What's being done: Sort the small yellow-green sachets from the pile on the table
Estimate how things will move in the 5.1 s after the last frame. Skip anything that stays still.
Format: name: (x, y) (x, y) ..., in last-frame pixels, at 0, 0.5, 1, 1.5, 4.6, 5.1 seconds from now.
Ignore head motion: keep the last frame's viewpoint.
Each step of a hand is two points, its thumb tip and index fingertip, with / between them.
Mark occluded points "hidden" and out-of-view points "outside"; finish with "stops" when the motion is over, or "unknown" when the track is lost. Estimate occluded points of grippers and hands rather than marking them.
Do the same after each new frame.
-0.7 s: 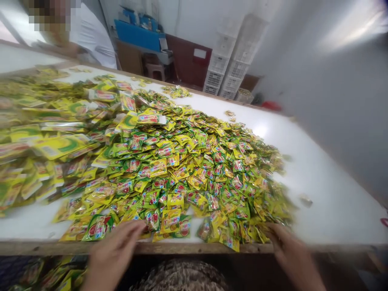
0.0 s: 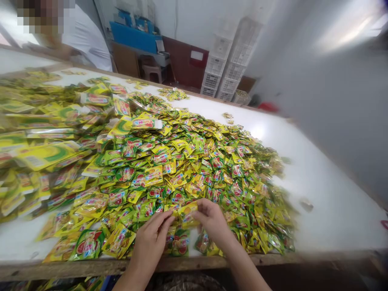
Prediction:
yellow-green carton: (170, 215) (185, 232) (189, 214) (177, 218) hidden hidden
bunch of yellow-green sachets: (190, 211) (196, 221) (199, 212) hidden hidden hidden
left hand: (172, 219)/(174, 212) (191, 240)/(196, 230) (194, 207)/(193, 208) (176, 221)/(179, 212) unknown
right hand: (191, 210)/(192, 211) (198, 233)/(194, 229) (194, 223)/(193, 222) (184, 223)/(180, 216) unknown

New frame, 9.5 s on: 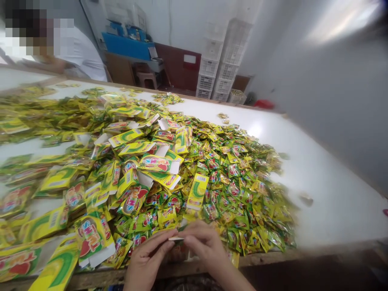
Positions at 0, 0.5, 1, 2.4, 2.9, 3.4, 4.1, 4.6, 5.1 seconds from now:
yellow-green carton: (177, 245) (181, 245) (181, 238) hidden hidden hidden hidden hidden hidden
yellow-green carton: (59, 267) (59, 267) (59, 267) (59, 267) hidden hidden (124, 251) (149, 242) (144, 229)
bunch of yellow-green sachets: hidden hidden hidden hidden hidden (184, 237) (177, 231) (174, 228) (191, 224)
left hand: (173, 243)/(176, 233) (175, 248)/(181, 238) (177, 250)/(176, 229) unknown
right hand: (183, 241)/(179, 235) (184, 245)/(181, 240) (195, 235)/(191, 232) (177, 230)/(161, 218) (180, 207)/(180, 199) (187, 229)/(183, 226) (169, 219)/(161, 217) (178, 230)/(176, 222) (191, 226)/(187, 214)

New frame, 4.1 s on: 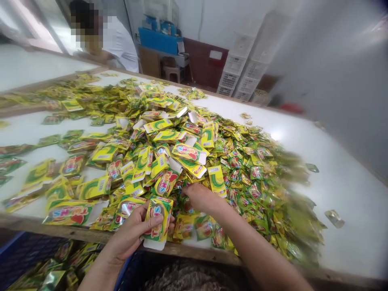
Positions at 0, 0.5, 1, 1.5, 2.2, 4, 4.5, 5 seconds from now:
yellow-green carton: (158, 221) (177, 219) (172, 207) (179, 214) (168, 221) (189, 219) (189, 226) (190, 233)
bunch of yellow-green sachets: (199, 216) (194, 213) (211, 213) (208, 212) (194, 209) hidden hidden hidden
left hand: (165, 214)/(165, 207) (182, 213)/(174, 198) (173, 208)/(167, 198) (183, 219)/(181, 212) (171, 225)/(167, 212) (200, 230)/(201, 217) unknown
right hand: (191, 204)/(184, 201) (198, 216)/(197, 208) (210, 215)/(208, 203) (211, 210)/(206, 204) (195, 217)/(197, 208) (201, 217)/(193, 213) unknown

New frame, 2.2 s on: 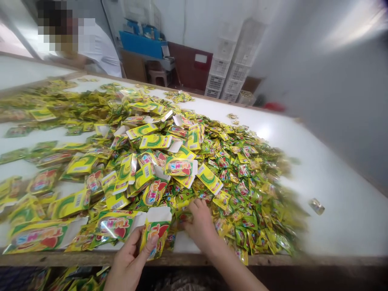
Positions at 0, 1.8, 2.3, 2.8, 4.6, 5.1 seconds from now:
yellow-green carton: (156, 232) (177, 227) (178, 235) (179, 242) hidden hidden
bunch of yellow-green sachets: hidden hidden hidden hidden (231, 234) (238, 228)
left hand: (159, 235)/(155, 222) (189, 237)/(190, 223) unknown
right hand: (186, 223)/(188, 214) (189, 224)/(180, 220) unknown

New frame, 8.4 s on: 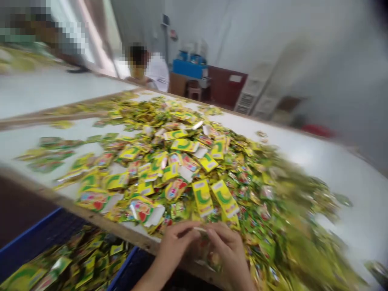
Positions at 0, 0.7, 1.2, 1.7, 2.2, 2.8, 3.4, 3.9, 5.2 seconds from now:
yellow-green carton: (202, 197) (202, 197) (202, 197) (202, 197) (202, 197) (212, 208) (217, 234) (211, 234) (208, 234)
bunch of yellow-green sachets: hidden hidden (245, 258) (229, 248) (217, 248) (242, 229) hidden hidden hidden
left hand: (202, 231)/(204, 226) (193, 242)/(201, 234) unknown
right hand: (210, 230)/(204, 229) (210, 249)/(205, 236) (269, 279)/(259, 261) (236, 247)/(241, 250) (214, 253)/(214, 239) (244, 237)/(244, 231) (224, 246)/(220, 243) (216, 242)/(211, 236) (211, 228)/(211, 222)

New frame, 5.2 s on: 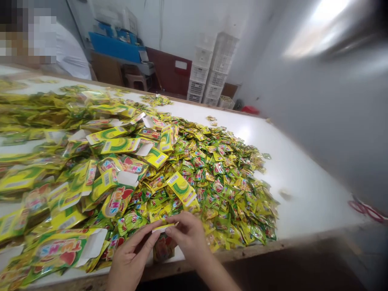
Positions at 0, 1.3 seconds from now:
left hand: (157, 236)/(159, 223) (159, 249)/(162, 231)
right hand: (165, 231)/(165, 224) (176, 236)/(170, 235)

